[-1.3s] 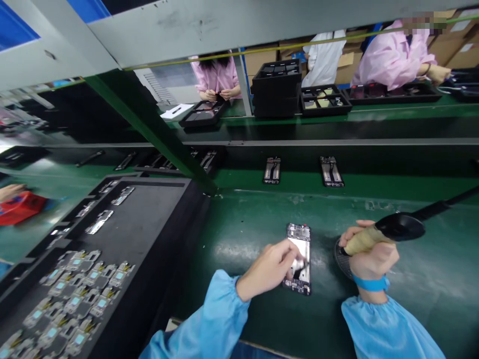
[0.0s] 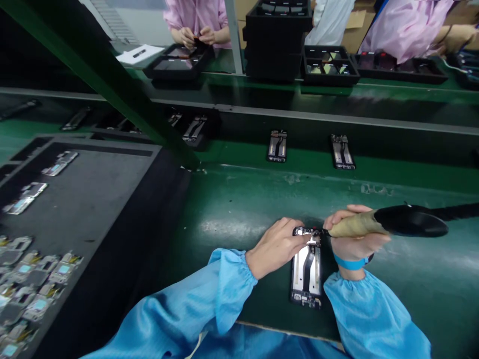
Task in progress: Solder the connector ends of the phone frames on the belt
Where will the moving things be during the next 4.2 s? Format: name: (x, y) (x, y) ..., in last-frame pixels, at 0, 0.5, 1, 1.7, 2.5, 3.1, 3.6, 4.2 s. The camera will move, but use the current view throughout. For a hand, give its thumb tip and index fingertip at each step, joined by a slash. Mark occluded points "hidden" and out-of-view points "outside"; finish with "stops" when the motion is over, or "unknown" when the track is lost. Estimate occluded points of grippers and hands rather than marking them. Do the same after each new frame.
electric screwdriver with tape-wrapped grip: (374, 223) (360, 224) (397, 221) (420, 234) (338, 226) (396, 223) (375, 233) (347, 245)
left hand: (307, 245)/(309, 239) (307, 246)/(310, 239) (295, 248)/(297, 238) (295, 245)/(296, 242) (296, 246)/(296, 240) (292, 243)/(297, 240) (296, 246)/(298, 240) (297, 246)/(297, 242)
right hand: (389, 237)/(350, 210) (376, 243)/(339, 213) (420, 236)/(371, 209) (433, 249)/(377, 213) (357, 241)/(324, 213) (411, 239)/(366, 212) unknown

